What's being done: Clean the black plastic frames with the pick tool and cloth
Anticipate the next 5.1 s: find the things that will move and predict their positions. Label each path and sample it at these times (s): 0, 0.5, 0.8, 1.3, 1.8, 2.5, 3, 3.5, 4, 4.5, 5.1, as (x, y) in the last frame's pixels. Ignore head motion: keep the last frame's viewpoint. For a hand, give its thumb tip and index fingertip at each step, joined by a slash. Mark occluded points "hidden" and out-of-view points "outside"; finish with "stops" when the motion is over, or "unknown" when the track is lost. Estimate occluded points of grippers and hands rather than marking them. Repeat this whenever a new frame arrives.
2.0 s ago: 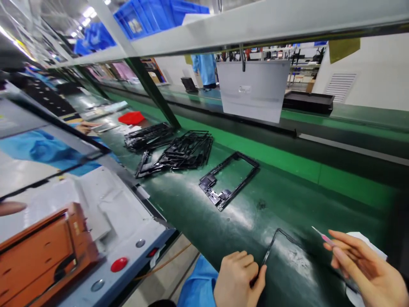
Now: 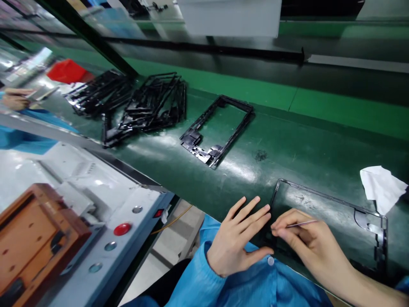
pink-handled metal pick tool: (297, 224) (291, 231) (291, 231) (290, 233) (290, 231) (290, 231) (290, 231) (307, 209) (317, 189) (307, 201) (291, 201)
black plastic frame: (327, 229) (325, 229) (326, 229) (325, 228) (325, 227) (326, 229) (328, 232) (328, 239) (325, 238) (322, 241) (329, 230)
left hand: (273, 250)/(272, 216) (274, 250)/(272, 217) (274, 249)/(271, 216) (273, 248)/(272, 217) (273, 248)/(271, 217) (274, 248)/(271, 218) (275, 249)/(272, 218) (270, 245)/(268, 233) (266, 226)/(259, 227) (258, 214)/(256, 218) (257, 208)/(262, 206)
right hand: (280, 226)/(275, 235) (272, 235)/(270, 238) (272, 235)/(271, 239) (270, 236)/(269, 240) (273, 234)/(271, 241) (272, 234)/(272, 242) (272, 232)/(272, 241) (291, 215)/(289, 214) (305, 189)/(300, 190) (299, 204)/(290, 216) (276, 208)/(273, 209)

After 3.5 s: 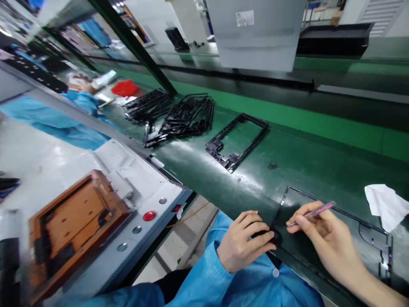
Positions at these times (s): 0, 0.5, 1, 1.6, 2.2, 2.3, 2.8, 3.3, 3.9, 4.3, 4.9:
pink-handled metal pick tool: (312, 214) (322, 199) (312, 207) (298, 206) (292, 209) (294, 208) (301, 205) (303, 199) (312, 198) (297, 204) (292, 206)
black plastic frame: (331, 243) (328, 243) (325, 243) (332, 236) (329, 234) (330, 233) (330, 233) (330, 236) (313, 253) (307, 242) (307, 243)
left hand: (277, 247)/(276, 235) (273, 229)/(267, 229) (267, 217)/(265, 220) (266, 211)/(271, 210) (266, 211)/(271, 210) (266, 211)/(271, 210) (272, 211)/(273, 211) (249, 192)/(250, 200) (283, 223)/(279, 201) (282, 230)/(276, 202) (282, 227)/(276, 202)
right hand: (298, 217)/(296, 218) (311, 197)/(307, 199) (305, 208)/(297, 219) (284, 211)/(282, 212) (279, 210)/(278, 213) (280, 209)/(279, 213) (287, 204)/(287, 207) (290, 198)/(290, 201) (295, 202)/(294, 203) (280, 206)/(280, 209) (281, 208)/(279, 211)

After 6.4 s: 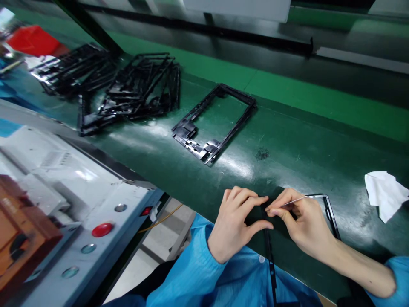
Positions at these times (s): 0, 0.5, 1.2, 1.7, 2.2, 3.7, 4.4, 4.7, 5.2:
pink-handled metal pick tool: (288, 203) (287, 205) (287, 205) (289, 204) (288, 204) (299, 198) (293, 203) stops
left hand: (276, 226)/(269, 199) (275, 226)/(268, 199) (274, 223)/(268, 199) (273, 225)/(267, 200) (273, 226)/(267, 199) (248, 197)/(252, 206) (268, 209)/(261, 201) stops
right hand: (274, 205)/(272, 212) (274, 206)/(272, 215) (274, 206)/(272, 214) (275, 206)/(272, 215) (275, 205)/(271, 214) (283, 196)/(282, 201) (276, 199)/(276, 204) stops

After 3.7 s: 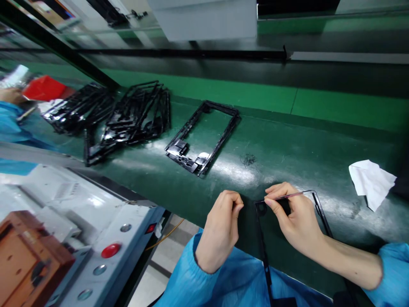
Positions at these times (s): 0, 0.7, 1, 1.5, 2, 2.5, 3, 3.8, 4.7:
pink-handled metal pick tool: (284, 197) (279, 203) (280, 202) (279, 202) (278, 203) (277, 200) (277, 201) (278, 200) (281, 196)
left hand: (237, 202)/(242, 210) (260, 211)/(253, 204) stops
right hand: (270, 198)/(269, 202) (264, 201)/(263, 206) (265, 201)/(263, 207) (265, 202)/(262, 207) (265, 201)/(262, 209) (266, 201)/(262, 207) stops

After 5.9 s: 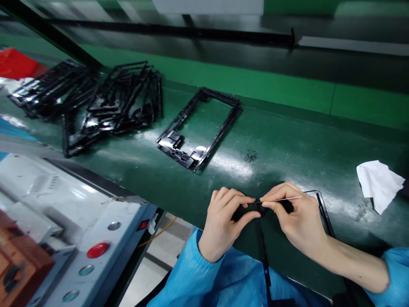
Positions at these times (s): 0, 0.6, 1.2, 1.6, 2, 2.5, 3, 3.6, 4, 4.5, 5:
pink-handled metal pick tool: (281, 200) (282, 200) (281, 201) (281, 201) (282, 201) (289, 194) (289, 194) (293, 194) (289, 203) (293, 206) (289, 213)
black plastic frame: (298, 247) (299, 248) (298, 249) (299, 248) (299, 248) (301, 252) (304, 256) (303, 257) (300, 245) stops
left hand: (261, 212)/(255, 203) (261, 212)/(255, 203) (260, 212)/(255, 203) (261, 213)/(255, 203) (261, 212)/(255, 202) (256, 207)/(254, 204) (254, 203)/(254, 209) (249, 228)/(251, 223) (270, 232)/(266, 196) (267, 229)/(266, 201) (267, 228)/(265, 203)
right hand: (270, 198)/(266, 206) (269, 200)/(266, 207) (270, 199)/(266, 207) (270, 200)/(266, 207) (270, 200)/(266, 208) (273, 194)/(271, 200) (274, 193)/(273, 198) (275, 193)/(275, 197) (272, 204)/(272, 206) (272, 210)/(273, 216) (270, 215)/(272, 221)

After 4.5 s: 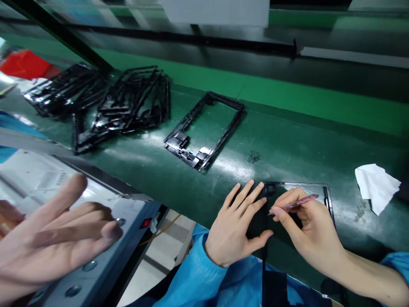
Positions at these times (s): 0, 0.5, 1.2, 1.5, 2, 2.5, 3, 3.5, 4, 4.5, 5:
pink-handled metal pick tool: (295, 205) (290, 212) (289, 211) (288, 211) (288, 210) (292, 206) (288, 182) (290, 170) stops
left hand: (269, 228)/(268, 201) (269, 227)/(267, 202) (269, 227)/(267, 202) (268, 226)/(267, 202) (268, 226)/(267, 202) (272, 229)/(267, 204) (267, 218)/(267, 217) (231, 223)/(239, 214) (259, 219)/(262, 219) (257, 217)/(261, 224) (264, 219)/(265, 218)
right hand: (274, 208)/(276, 214) (272, 214)/(274, 219) (273, 213)/(273, 220) (272, 213)/(272, 221) (273, 213)/(274, 222) (273, 208)/(274, 215) (279, 187)/(277, 192) (281, 175)/(280, 180) stops

